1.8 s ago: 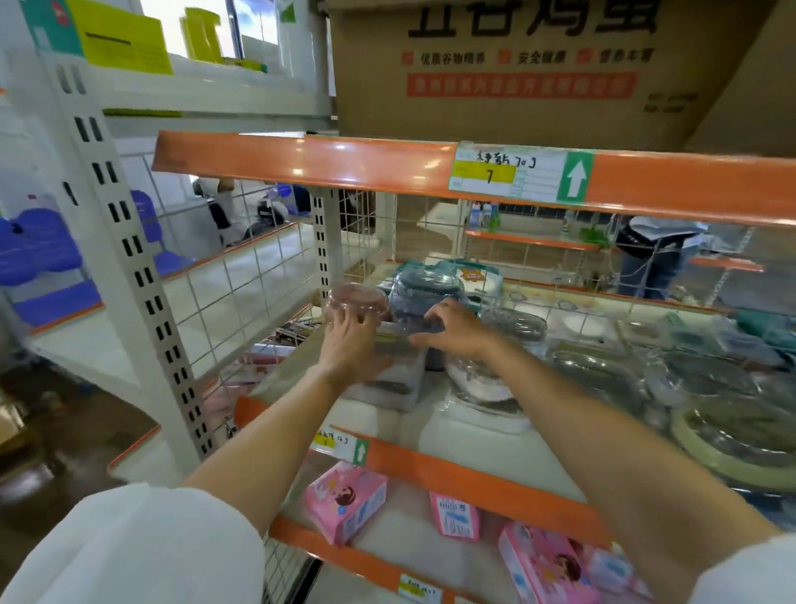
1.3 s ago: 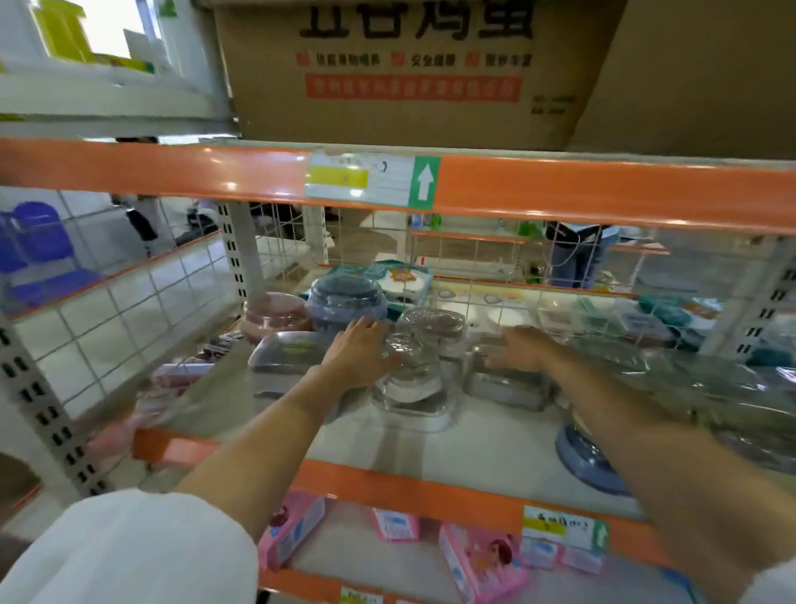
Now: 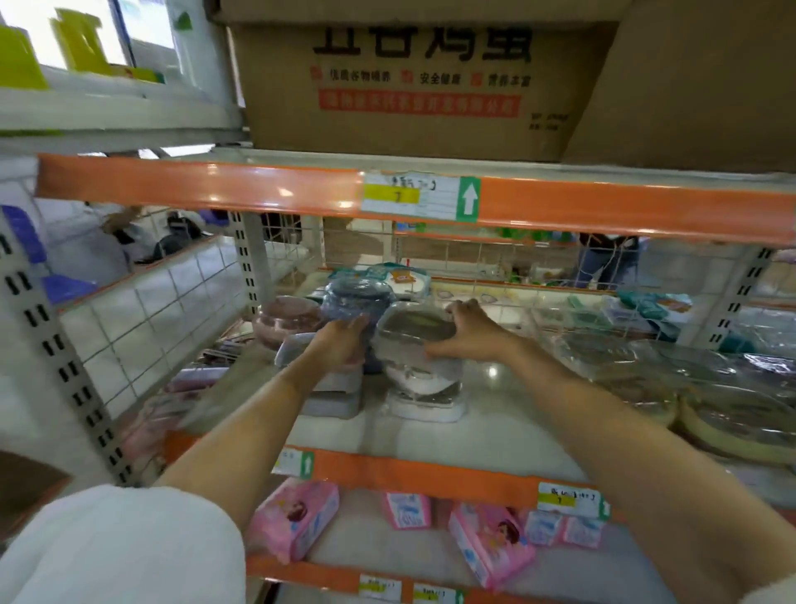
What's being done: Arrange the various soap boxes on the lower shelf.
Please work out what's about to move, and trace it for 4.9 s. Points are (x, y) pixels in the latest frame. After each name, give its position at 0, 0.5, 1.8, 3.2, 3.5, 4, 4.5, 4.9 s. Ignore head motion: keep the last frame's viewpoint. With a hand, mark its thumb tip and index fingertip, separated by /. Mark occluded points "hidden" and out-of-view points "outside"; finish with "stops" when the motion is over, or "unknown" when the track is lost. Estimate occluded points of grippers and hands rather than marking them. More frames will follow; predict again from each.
gray rectangular soap box: (415, 338) (318, 333) stops
stack of two white soap boxes: (424, 389) (424, 389) (427, 373) (493, 379) (519, 372) (510, 376) (511, 377) (512, 366)
left hand: (365, 316)/(371, 337) (292, 317)/(290, 331) (399, 375)/(396, 360) (500, 400)/(462, 336) (532, 396)/(493, 334) (478, 384)/(466, 363) (489, 401)/(454, 375) (496, 377)/(477, 366)
right hand: (418, 352)/(446, 307) (338, 355)/(361, 339) (412, 372)/(445, 339) (583, 354)/(584, 338) (621, 350)/(623, 342) (553, 350)/(552, 324) (544, 381)/(529, 341) (533, 367)/(540, 336)

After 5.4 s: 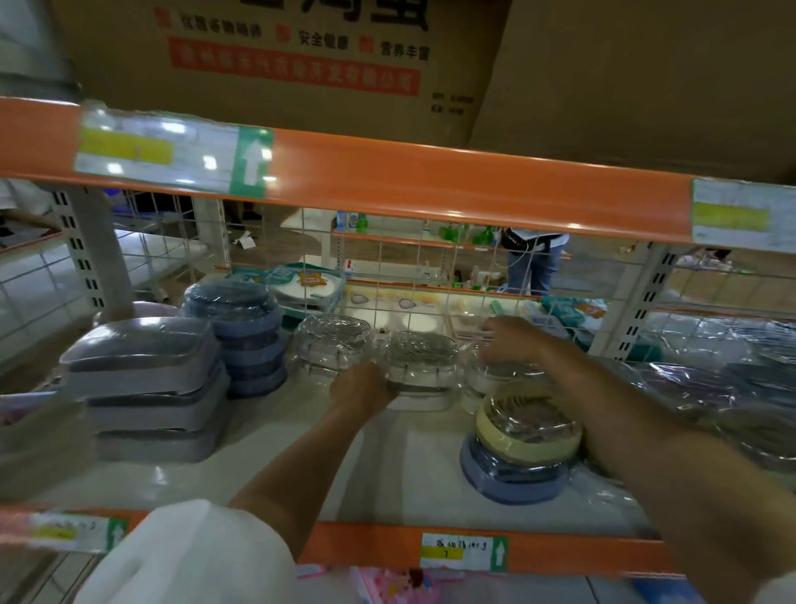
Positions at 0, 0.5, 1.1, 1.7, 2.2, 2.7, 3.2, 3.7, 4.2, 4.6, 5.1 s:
white soap box with clear lid: (500, 364) (502, 362) (502, 361) (507, 326) (494, 339) (505, 345) (455, 333) (426, 337) stops
white soap box with smoky lid: (488, 387) (488, 387) (488, 387) (488, 387) (488, 387) (488, 387) (488, 387) (488, 387) (488, 387) (488, 370) (533, 326)
left hand: (394, 382)/(374, 381) (408, 371)/(378, 373) (396, 378)/(382, 378) (388, 369)/(367, 332) (396, 327)/(379, 344) (406, 346)/(390, 343) (415, 386)/(393, 371) (415, 376)/(385, 355) (412, 378)/(380, 372) (399, 384)/(376, 369) (419, 382)/(404, 391)
right hand: (471, 352)/(477, 327) (528, 375)/(511, 342) (509, 375)/(520, 335) (507, 332)/(529, 289) (494, 349)/(525, 327) (509, 356)/(536, 327) (463, 345)/(473, 329) (439, 350)/(449, 315) (513, 381)/(513, 379) (506, 387)/(511, 372) (528, 354)/(569, 312)

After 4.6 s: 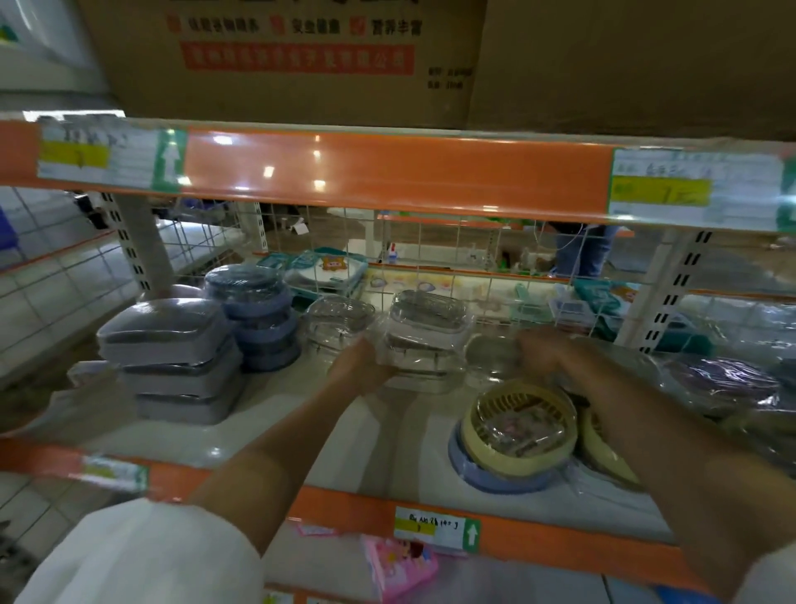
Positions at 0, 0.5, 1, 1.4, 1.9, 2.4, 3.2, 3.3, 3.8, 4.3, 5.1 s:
white soap box with smoky lid: (495, 355) (536, 312) (534, 330) (510, 318) (396, 294) (311, 291) (335, 302) stops
blue oval soap box: (500, 472) (500, 472) (500, 472) (500, 472) (500, 472) (500, 472) (500, 472) (500, 472) (500, 472) (503, 446) (503, 389)
left hand: (394, 365)/(375, 350) (410, 363)/(398, 372) (503, 397)/(472, 378) (459, 363)/(438, 353) (369, 282)/(380, 320) (308, 286)/(305, 304) (330, 295)/(322, 313) (331, 292)/(327, 310) (393, 352)/(382, 364) (493, 442)/(453, 398) (510, 403)/(486, 370)
right hand: (507, 373)/(517, 358) (526, 340)/(578, 296) (528, 353)/(581, 309) (504, 340)/(547, 299) (401, 324)/(441, 284) (361, 307)/(394, 286) (462, 355)/(481, 336) (466, 360)/(485, 341) (519, 397)/(528, 380) (515, 454)/(522, 408) (671, 386)/(677, 369)

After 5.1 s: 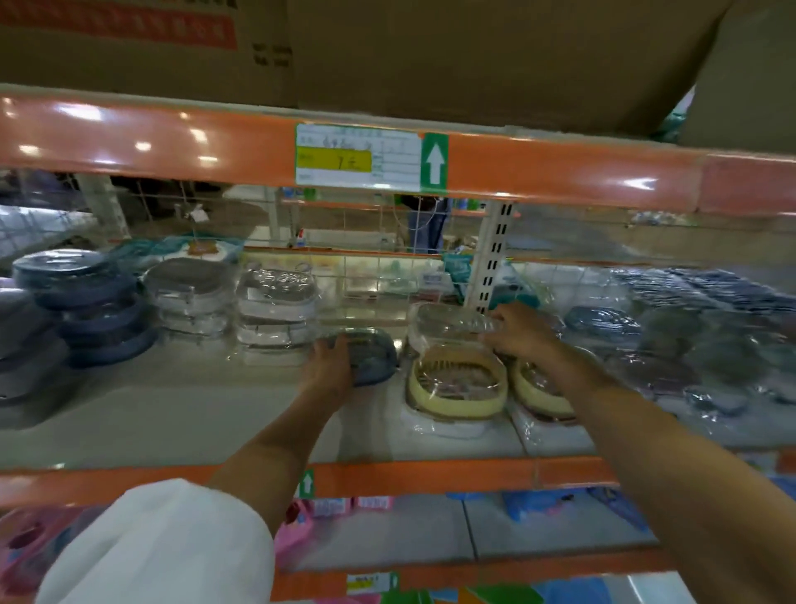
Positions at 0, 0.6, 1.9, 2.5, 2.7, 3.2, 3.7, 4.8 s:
white soap box with clear lid: (449, 328) (444, 326) (342, 312) (282, 279) (265, 274) stops
yellow oval soap box: (458, 381) (458, 381) (458, 381) (458, 381) (458, 381) (458, 381) (458, 381) (392, 372)
left hand: (358, 367)/(340, 340) (350, 361)/(341, 356) (217, 362)/(209, 351) (212, 346)/(209, 336) (203, 339)/(200, 330) (235, 348)/(231, 337) (370, 348)/(359, 345) (365, 343)/(360, 364)
right hand: (477, 336)/(487, 322) (451, 346)/(454, 324) (327, 332)/(367, 285) (254, 294)/(309, 258) (249, 287)/(303, 247) (299, 306)/(330, 283) (474, 335)/(484, 334) (474, 351)/(474, 336)

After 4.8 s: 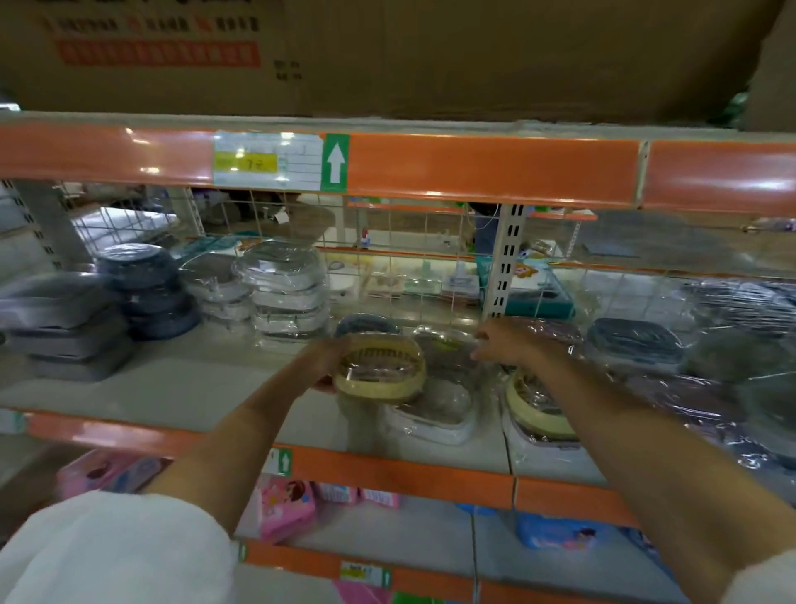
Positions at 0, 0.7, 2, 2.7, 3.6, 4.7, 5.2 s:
yellow oval soap box: (378, 367) (348, 384) stops
gray rectangular soap box: (445, 351) (438, 347) (157, 293) (24, 272) stops
white soap box with clear lid: (430, 408) (430, 408) hidden hidden hidden (428, 406) (433, 356)
left hand: (357, 337)/(355, 358) (313, 351)/(305, 362) (128, 364)/(119, 357) (103, 363)/(98, 369) (198, 349)/(202, 333) (365, 380)/(351, 346) (329, 373)/(320, 334)
right hand: (472, 356)/(477, 341) (451, 365)/(462, 327) (154, 310)/(194, 276) (4, 283)/(49, 244) (200, 288)/(226, 267) (418, 409)/(446, 371) (425, 375)/(458, 315)

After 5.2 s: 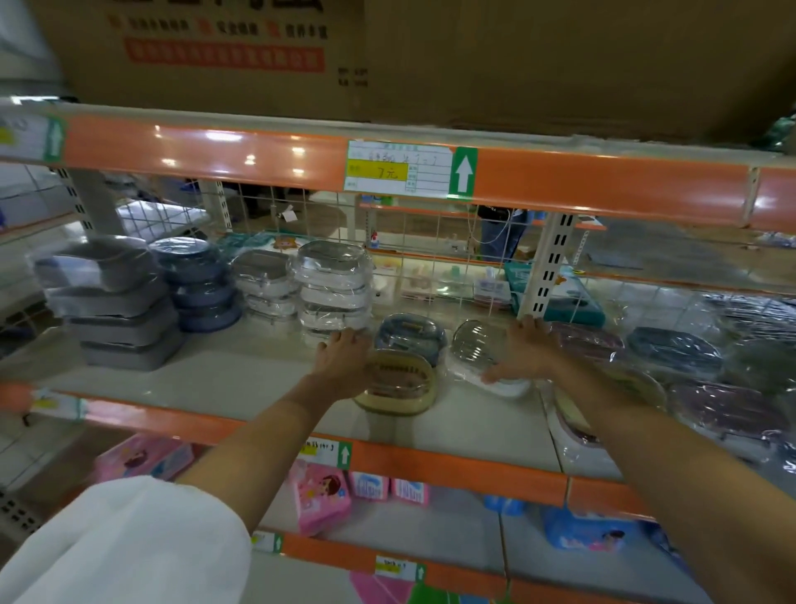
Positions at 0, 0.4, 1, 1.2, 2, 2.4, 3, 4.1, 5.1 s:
yellow oval soap box: (397, 382) (397, 382) (397, 382) (397, 382) (397, 382) (397, 382) (397, 382) (420, 396) (415, 401)
white soap box with clear lid: (486, 357) (407, 321) (320, 334) (293, 314) (328, 244) stops
left hand: (385, 371)/(373, 333) (338, 362)/(332, 330) (272, 370)/(263, 345) (256, 363)/(251, 341) (273, 327)/(271, 307) (299, 335)/(297, 313) (361, 369)/(365, 337) (376, 396)/(368, 370) (354, 375)/(340, 353)
right hand: (477, 376)/(506, 319) (400, 340)/(426, 296) (308, 352)/(344, 303) (286, 315)/(320, 275) (323, 249)/(368, 235) (340, 265)/(383, 245) (456, 354)/(476, 325) (424, 411)/(443, 389) (405, 358)/(437, 328)

